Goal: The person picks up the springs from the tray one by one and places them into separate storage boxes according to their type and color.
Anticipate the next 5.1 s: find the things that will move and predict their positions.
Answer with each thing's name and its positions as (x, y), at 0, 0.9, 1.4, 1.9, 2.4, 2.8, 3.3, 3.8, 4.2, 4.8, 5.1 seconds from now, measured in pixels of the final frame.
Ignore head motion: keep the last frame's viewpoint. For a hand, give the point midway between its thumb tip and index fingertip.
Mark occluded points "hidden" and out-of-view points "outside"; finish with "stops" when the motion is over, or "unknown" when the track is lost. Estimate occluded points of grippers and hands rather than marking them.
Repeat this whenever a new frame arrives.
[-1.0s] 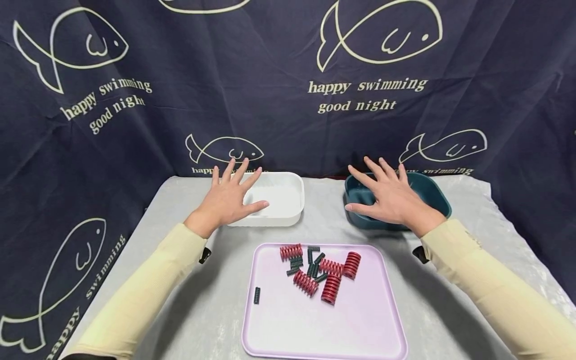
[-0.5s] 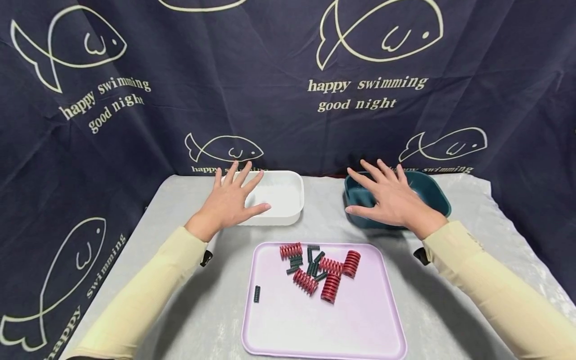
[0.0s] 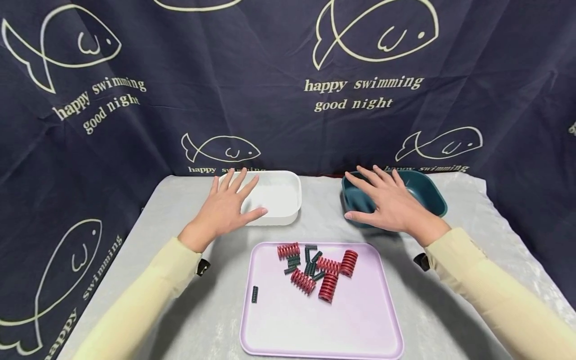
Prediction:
left hand: (266, 194) (260, 207) (256, 212) (257, 227) (255, 237) (252, 245) (255, 261) (257, 275) (257, 282) stops
right hand: (353, 195) (359, 206) (360, 218) (352, 230) (345, 234) (336, 237) (332, 236) (329, 236) (325, 235) (319, 243) (318, 245)

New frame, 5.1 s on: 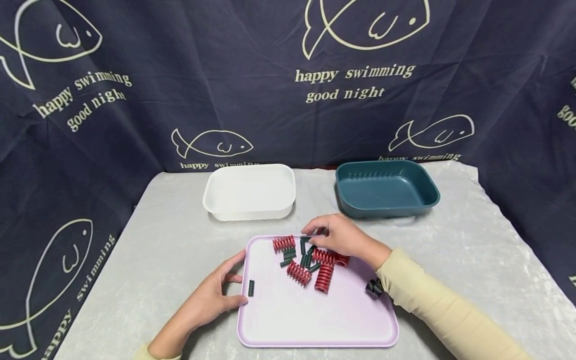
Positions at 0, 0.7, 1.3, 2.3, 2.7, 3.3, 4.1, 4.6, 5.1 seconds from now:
small dark green spring: (306, 239) (305, 240) (305, 242) (329, 208) (356, 191) (369, 183) (376, 195) (376, 201) hidden
right hand: (313, 238) (310, 241) (311, 243) (335, 208) (356, 187) (370, 179) (381, 194) (382, 192) (373, 181)

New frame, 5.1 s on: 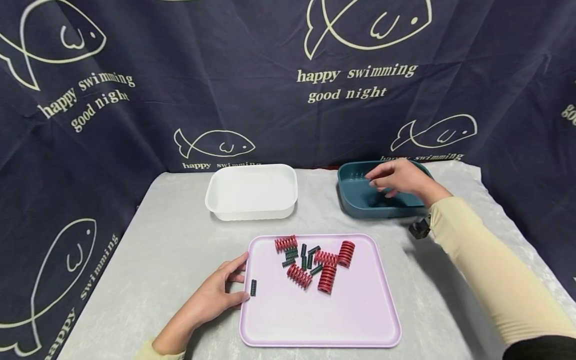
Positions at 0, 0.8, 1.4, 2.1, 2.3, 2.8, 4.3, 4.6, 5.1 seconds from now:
small dark green spring: (314, 250) (314, 250) (314, 250) (311, 250) (310, 250) (313, 244) (358, 190) (371, 188) (381, 192)
right hand: (375, 181) (331, 215) (319, 241) (317, 252) (316, 253) (318, 244) (358, 187) (372, 184) (387, 191)

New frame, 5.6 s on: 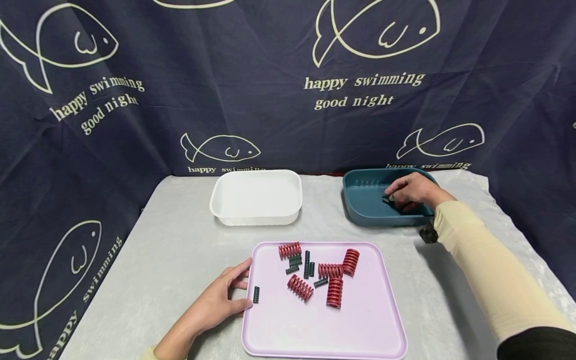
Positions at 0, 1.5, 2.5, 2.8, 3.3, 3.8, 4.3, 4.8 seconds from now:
small dark green spring: (308, 257) (308, 257) (308, 257) (310, 261) (310, 262) (312, 257) (318, 241) (331, 217)
right hand: (394, 197) (328, 229) (312, 254) (315, 257) (316, 261) (317, 255) (323, 241) (337, 216)

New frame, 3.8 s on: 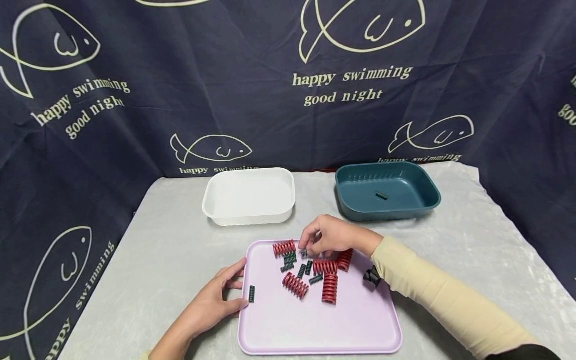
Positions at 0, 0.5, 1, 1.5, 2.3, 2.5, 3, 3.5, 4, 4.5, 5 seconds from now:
small dark green spring: (305, 255) (311, 239) (323, 214) (344, 198) (353, 188) (356, 188) (364, 191) (368, 188) stops
right hand: (311, 253) (316, 238) (330, 213) (347, 193) (360, 187) (363, 187) (372, 186) (373, 184) (368, 189) (377, 203) (381, 230)

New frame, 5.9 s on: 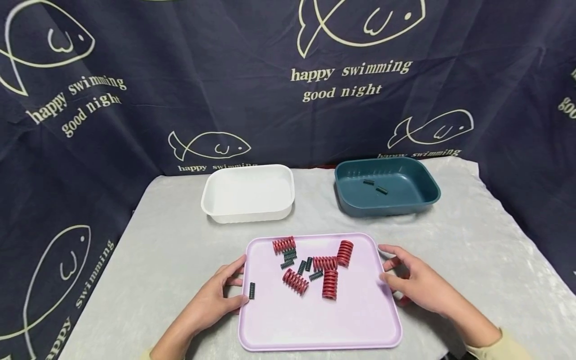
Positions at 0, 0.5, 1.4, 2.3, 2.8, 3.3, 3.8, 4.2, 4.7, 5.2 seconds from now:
large red spring: (284, 244) (284, 244) (284, 244) (284, 244) (284, 244) (288, 247) (284, 248) (280, 249) (269, 233) (260, 213)
left hand: (252, 279) (253, 279) (247, 263) (278, 245) (288, 243) (294, 248) (294, 250) (287, 250) (274, 233) (264, 211)

